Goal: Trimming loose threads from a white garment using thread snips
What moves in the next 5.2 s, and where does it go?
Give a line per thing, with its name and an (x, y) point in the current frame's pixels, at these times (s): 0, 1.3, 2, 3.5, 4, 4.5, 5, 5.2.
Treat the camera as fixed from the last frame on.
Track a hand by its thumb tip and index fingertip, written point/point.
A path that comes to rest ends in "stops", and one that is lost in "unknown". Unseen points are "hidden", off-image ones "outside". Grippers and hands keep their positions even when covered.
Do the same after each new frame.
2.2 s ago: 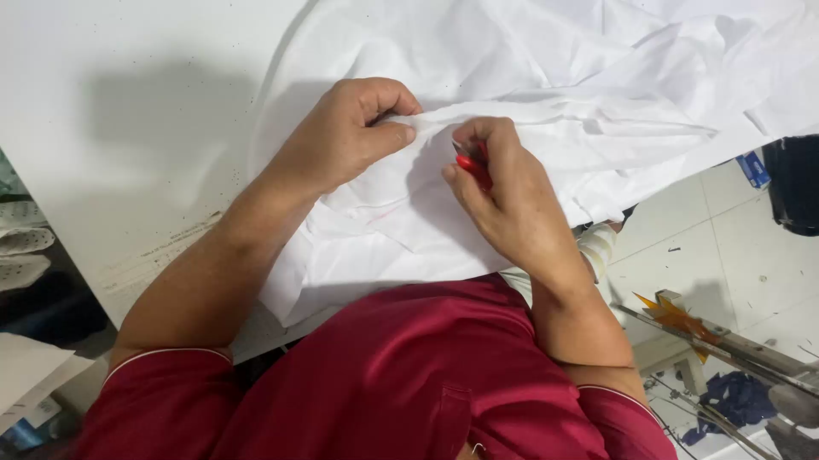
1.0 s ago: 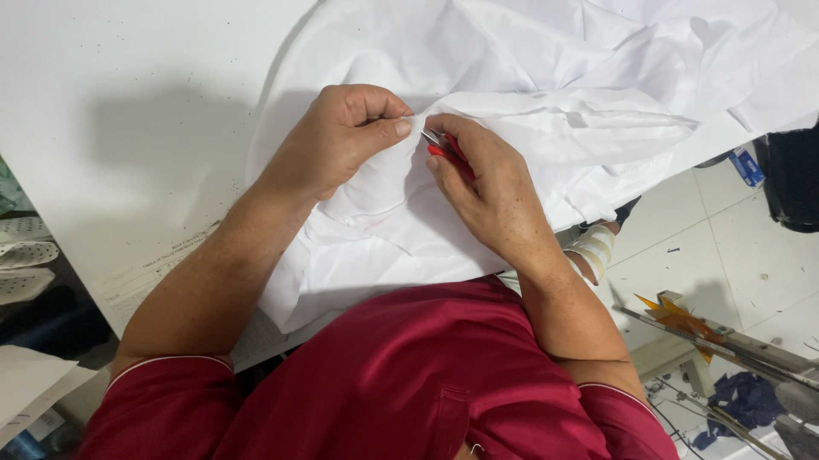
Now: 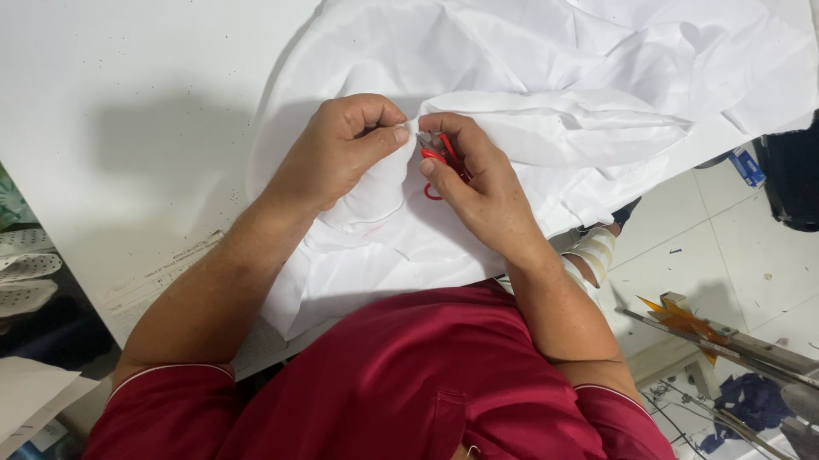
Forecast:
left hand: (400, 133)/(403, 149) (403, 130)/(412, 142) (408, 129)/(415, 141) (408, 134)/(414, 140) (415, 126)/(425, 140) (415, 126)/(425, 143) (410, 132)/(415, 153) (409, 134)/(414, 154)
right hand: (425, 164)/(422, 127) (425, 161)/(429, 129) (423, 159)/(433, 121) (436, 156)/(441, 126) (432, 160)/(434, 125) (434, 159)/(436, 127) (429, 156)/(442, 120) (429, 154)/(441, 117)

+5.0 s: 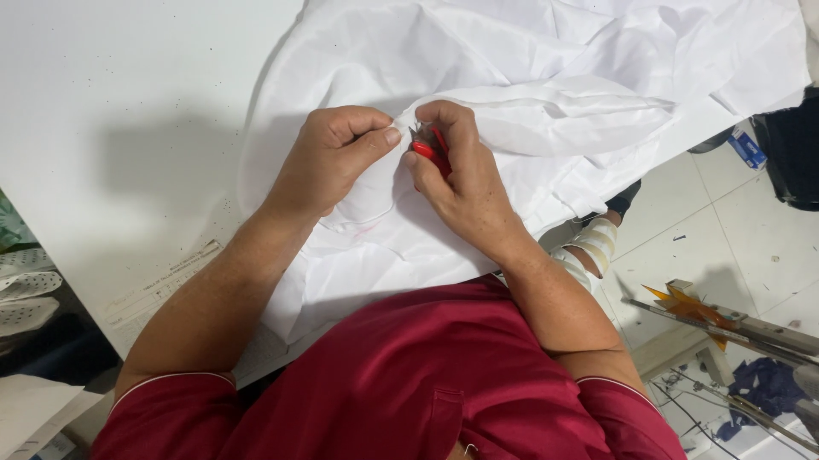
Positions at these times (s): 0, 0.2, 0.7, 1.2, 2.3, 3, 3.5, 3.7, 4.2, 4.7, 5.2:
red-handled thread snips: (430, 148) (428, 149) (433, 148) (435, 167) hidden (454, 127) (432, 154) (427, 152) (424, 150) (424, 148) (434, 150)
white garment: (479, 125) (478, 126) (476, 126) (475, 127) (491, 102) (468, 122) stops
left hand: (393, 131)/(400, 151) (393, 133)/(399, 153) (388, 132)/(395, 152) (395, 133)/(398, 153) (369, 108)/(378, 100) (384, 123)/(390, 128) (383, 113)/(392, 128) (384, 121)/(394, 132) (386, 117)/(396, 129) stops
right hand: (414, 154)/(424, 118) (414, 152)/(423, 114) (421, 150)/(426, 107) (409, 147)/(411, 147) outside (424, 131)/(432, 96) (414, 162)/(425, 132) (409, 158)/(415, 124) (406, 156)/(411, 121) (408, 158)/(411, 124) (417, 156)/(416, 127)

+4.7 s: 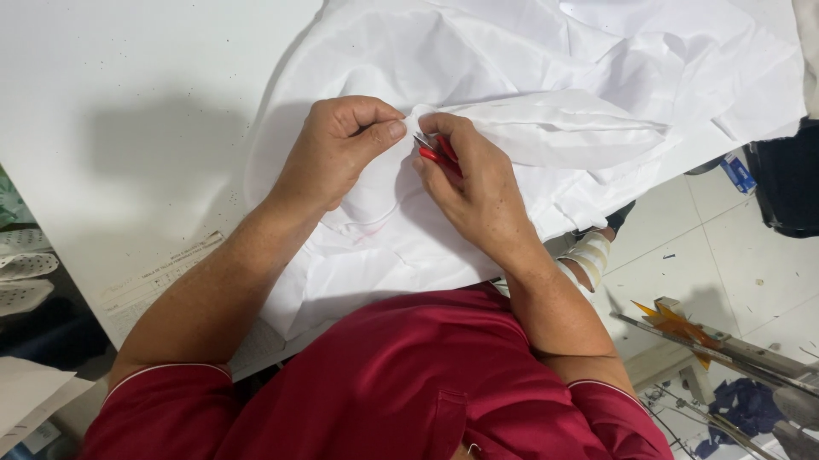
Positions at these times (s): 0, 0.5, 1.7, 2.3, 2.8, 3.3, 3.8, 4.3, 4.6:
right hand: (421, 161)/(426, 127) (430, 160)/(431, 131) (424, 160)/(428, 127) (424, 156)/(427, 125) (425, 158)/(426, 128) (424, 158)/(428, 117) (428, 154)/(431, 110) (426, 165)/(425, 121) (425, 171)/(424, 117)

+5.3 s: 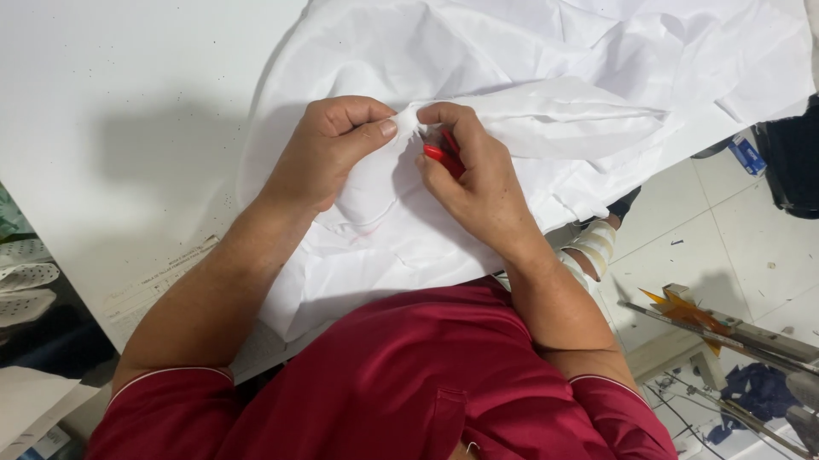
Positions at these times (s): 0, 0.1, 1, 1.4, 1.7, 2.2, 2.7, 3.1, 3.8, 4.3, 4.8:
red-handled thread snips: (442, 152) (439, 152) (437, 151) (439, 151) (437, 150) (428, 148) (442, 167) (449, 164) outside (485, 49) (450, 144)
white garment: (480, 126) (479, 126) (481, 126) (482, 126) (481, 125) (480, 125) (480, 126) (480, 128) (479, 102) (473, 94) (474, 126)
left hand: (397, 119)/(404, 137) (398, 118)/(405, 136) (402, 121)/(409, 137) (400, 120)/(410, 136) (403, 123)/(410, 138) (401, 123)/(411, 137) (405, 127)/(409, 140) (403, 134)/(408, 141) (379, 104)/(381, 104) (373, 101)/(377, 96) (393, 119)/(402, 126)
right hand: (427, 161)/(425, 119) (425, 160)/(424, 119) (425, 158)/(422, 118) (426, 159)/(422, 121) (423, 157)/(419, 120) (420, 151)/(415, 124) (404, 151)/(415, 149) (425, 139)/(419, 147) outside outside (429, 151)/(432, 127)

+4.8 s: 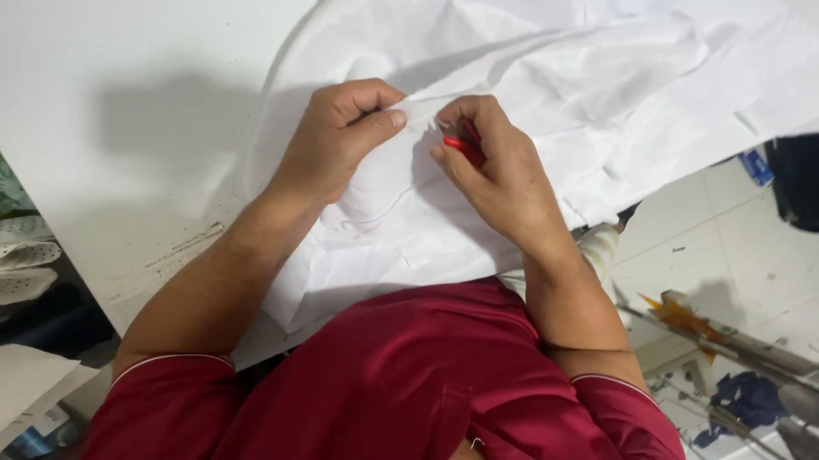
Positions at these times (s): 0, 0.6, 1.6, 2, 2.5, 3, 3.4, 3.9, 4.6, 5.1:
red-handled thread snips: (463, 144) (442, 134) (440, 134) (443, 137) (455, 137) (449, 136) (447, 135) (447, 134) (448, 136) (451, 142)
white garment: (489, 128) (493, 119) (495, 118) (496, 118) (498, 119) stops
right hand: (441, 151)/(446, 126) (420, 133)/(430, 103) (419, 139)/(426, 109) (418, 142)/(427, 110) (431, 139)/(444, 110) (428, 140)/(436, 113) (424, 140)/(435, 113) (424, 139)/(435, 114) (425, 140)/(436, 113) (427, 149)/(441, 115)

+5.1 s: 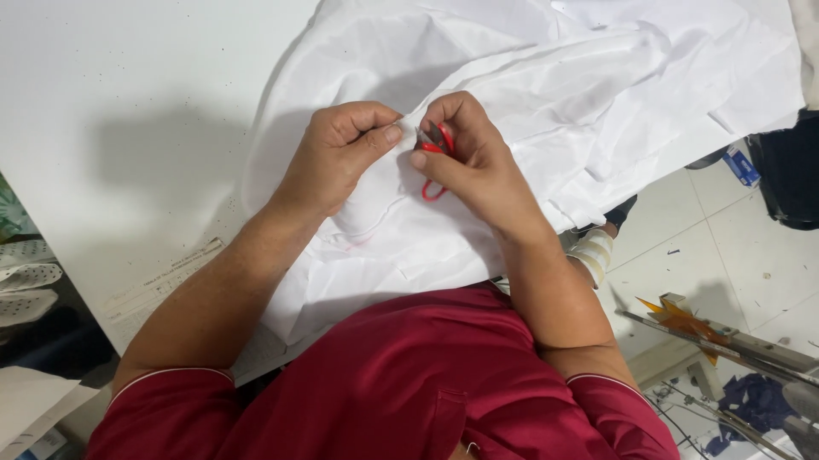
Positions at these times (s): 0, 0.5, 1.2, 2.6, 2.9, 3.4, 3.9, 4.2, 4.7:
red-handled thread snips: (436, 151) (457, 140) (439, 149) (440, 147) (441, 151) (443, 159) (446, 161) (457, 141) (450, 148)
left hand: (405, 125)/(414, 137) (391, 128)/(407, 133) (396, 121)/(408, 131) (408, 137)/(418, 133) (404, 143)/(411, 134) (413, 147)/(418, 139) (409, 148)/(414, 142) (411, 146)/(417, 146) (393, 147)/(418, 134)
right hand: (414, 158)/(426, 126) (437, 138)/(438, 112) (417, 152)/(414, 112) (417, 157)/(415, 120) (413, 160)/(408, 119) (418, 167)/(412, 118) (422, 161)/(416, 114) (434, 141)/(438, 105) (427, 154)/(426, 126)

